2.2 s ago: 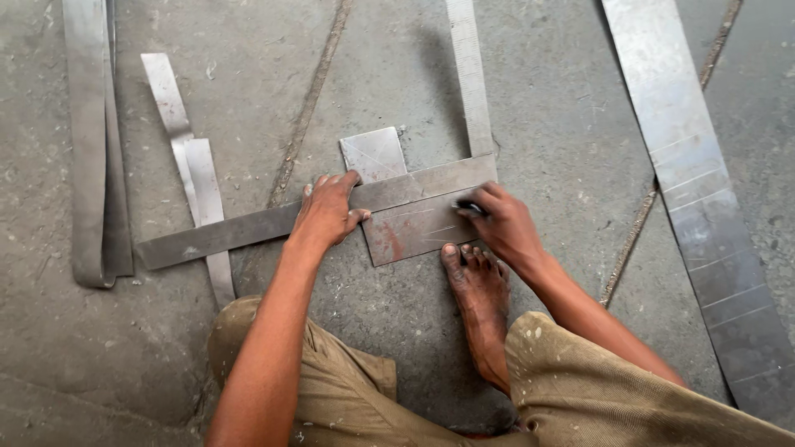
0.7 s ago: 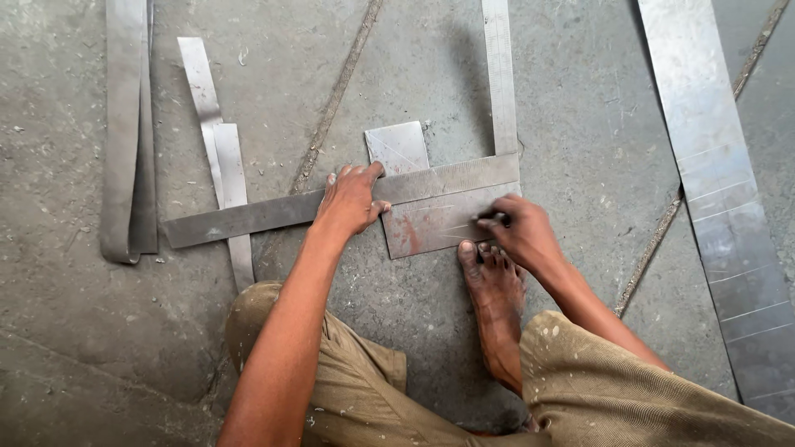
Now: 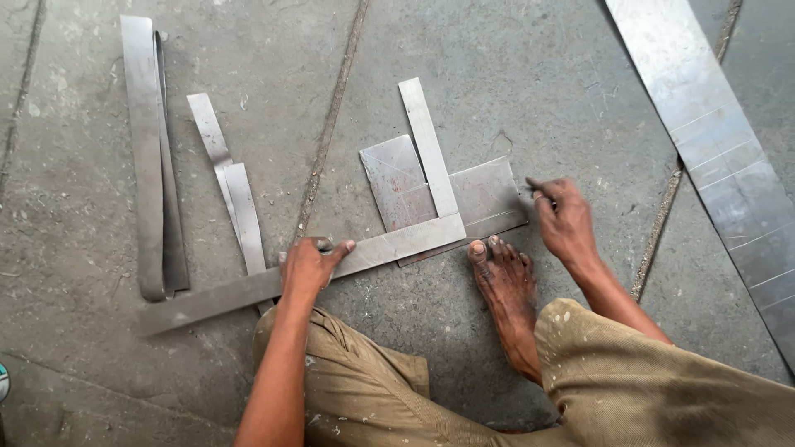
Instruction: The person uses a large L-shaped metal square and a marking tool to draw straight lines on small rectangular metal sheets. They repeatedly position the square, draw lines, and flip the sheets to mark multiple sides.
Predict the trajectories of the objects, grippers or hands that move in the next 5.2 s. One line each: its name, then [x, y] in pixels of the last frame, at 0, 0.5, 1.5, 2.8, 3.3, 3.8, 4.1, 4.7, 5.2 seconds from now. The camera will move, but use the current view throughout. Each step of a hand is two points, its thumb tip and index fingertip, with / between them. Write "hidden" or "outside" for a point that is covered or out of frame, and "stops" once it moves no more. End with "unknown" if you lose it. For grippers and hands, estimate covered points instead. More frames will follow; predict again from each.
large L-shaped metal square: [373, 251] [381, 251] [378, 251] [381, 227] [382, 228] [380, 229] [381, 230] [382, 222] [373, 210]
rust-spotted notched metal sheet: [425, 205] [425, 205] [425, 205] [464, 173] [466, 167] stops
small dark marking tool: [537, 189] [482, 196] [478, 242] [554, 131] [487, 166] [466, 166] [475, 201] [470, 164] [553, 109]
left hand: [357, 246]/[329, 243] [363, 244]/[334, 244] [361, 242]/[336, 243] [360, 221]/[336, 224] [364, 222]/[333, 224] [363, 219]/[335, 223] [365, 220]/[341, 222] [364, 216]/[340, 220] [347, 201]/[318, 205]
right hand: [538, 195]/[530, 183] [488, 206]/[488, 187] [483, 244]/[481, 233] [549, 140]/[551, 120] [494, 175]/[494, 168] [469, 173]/[466, 155] [478, 203]/[476, 189] [480, 178]/[476, 163] [541, 122]/[543, 104]

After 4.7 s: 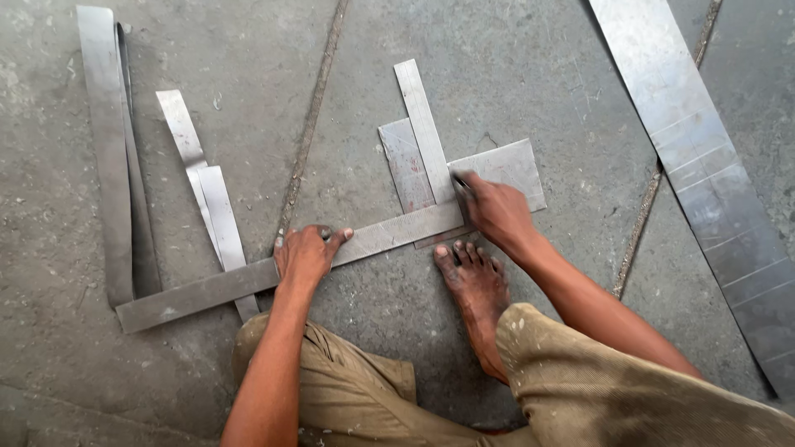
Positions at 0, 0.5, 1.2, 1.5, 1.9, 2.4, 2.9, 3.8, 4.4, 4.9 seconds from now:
large L-shaped metal square: [370, 241] [361, 231] [361, 221] [360, 241] [362, 243] [366, 245] [371, 248] [363, 249] [339, 231] [353, 244]
rust-spotted notched metal sheet: [452, 189] [453, 184] [432, 144] [404, 146] [404, 146] [404, 146] [404, 146] [404, 146] [407, 154] [462, 120]
small dark marking tool: [458, 183] [542, 127] [516, 170] [534, 176] [491, 205] [483, 183] [472, 161] [467, 239] [459, 153] [483, 158]
left hand: [351, 236]/[327, 239] [333, 223]/[304, 225] [328, 224]/[302, 229] [340, 238]/[307, 239] [349, 235]/[314, 233] [352, 237]/[316, 233] [356, 241]/[319, 238] [350, 236]/[316, 241] [298, 243]/[270, 251] [325, 244]/[293, 249]
right hand: [469, 197]/[465, 182] [530, 140]/[531, 122] [508, 165]/[515, 161] [532, 183]/[527, 166] [491, 211]/[483, 199] [486, 192]/[483, 179] [475, 172]/[479, 159] [475, 243]/[472, 221] [444, 158]/[451, 158] [463, 163]/[479, 169]

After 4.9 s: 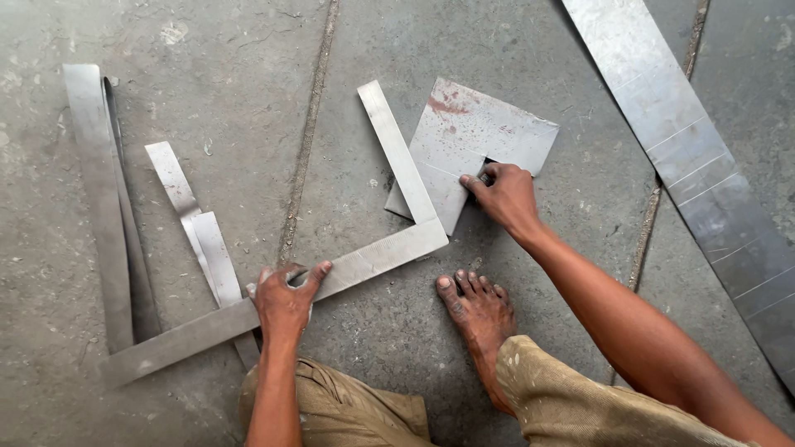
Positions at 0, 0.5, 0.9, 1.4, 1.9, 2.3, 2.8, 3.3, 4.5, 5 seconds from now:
large L-shaped metal square: [358, 266] [367, 270] [365, 267] [362, 267] [361, 263] [358, 263] [362, 262] [427, 98] [466, 160] [466, 160]
small dark marking tool: [484, 175] [508, 186] [486, 185] [443, 170] [448, 216] [437, 164] [473, 239] [450, 232] hidden hidden
thin crinkled metal strip: [207, 245] [207, 245] [207, 245] [207, 245] [207, 245] [207, 245] [207, 245] [207, 245] [154, 264] [316, 360]
left hand: [329, 268]/[299, 272] [345, 269]/[312, 271] [343, 265]/[310, 266] [342, 264]/[307, 265] [341, 258]/[306, 262] [339, 260]/[306, 268] [339, 257]/[307, 260] [442, 117]/[426, 137] [150, 306]/[120, 293] [180, 403]/[181, 322]
right hand: [465, 181]/[481, 185] [513, 195]/[502, 175] [490, 193]/[484, 180] [449, 178]/[444, 160] [457, 223]/[451, 210] [444, 176]/[436, 162] [479, 255]/[469, 226] [452, 265]/[449, 232] [515, 240]/[540, 192] [352, 318]/[343, 290]

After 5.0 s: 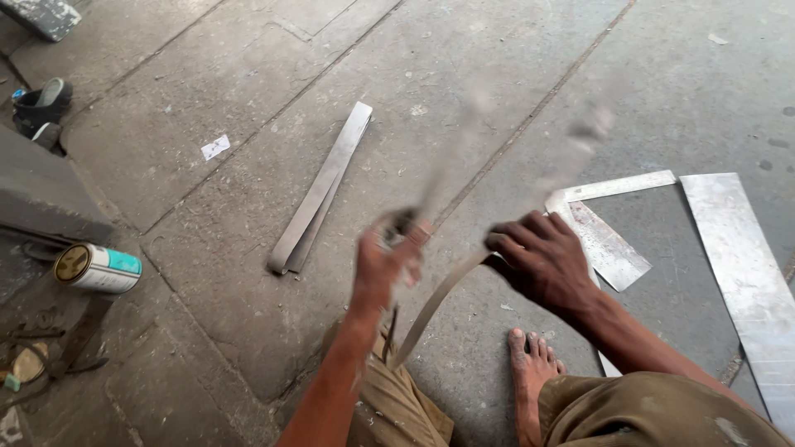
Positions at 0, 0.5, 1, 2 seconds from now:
thin crinkled metal strip: [447, 283] [478, 289] [511, 277] [322, 287]
left hand: [414, 222]/[411, 215] [409, 234]/[418, 241] [485, 260]/[479, 257] [310, 312]/[304, 310]
right hand: [484, 263]/[490, 240] [544, 327]/[553, 331] [569, 333]/[574, 343] [467, 317]/[456, 306]

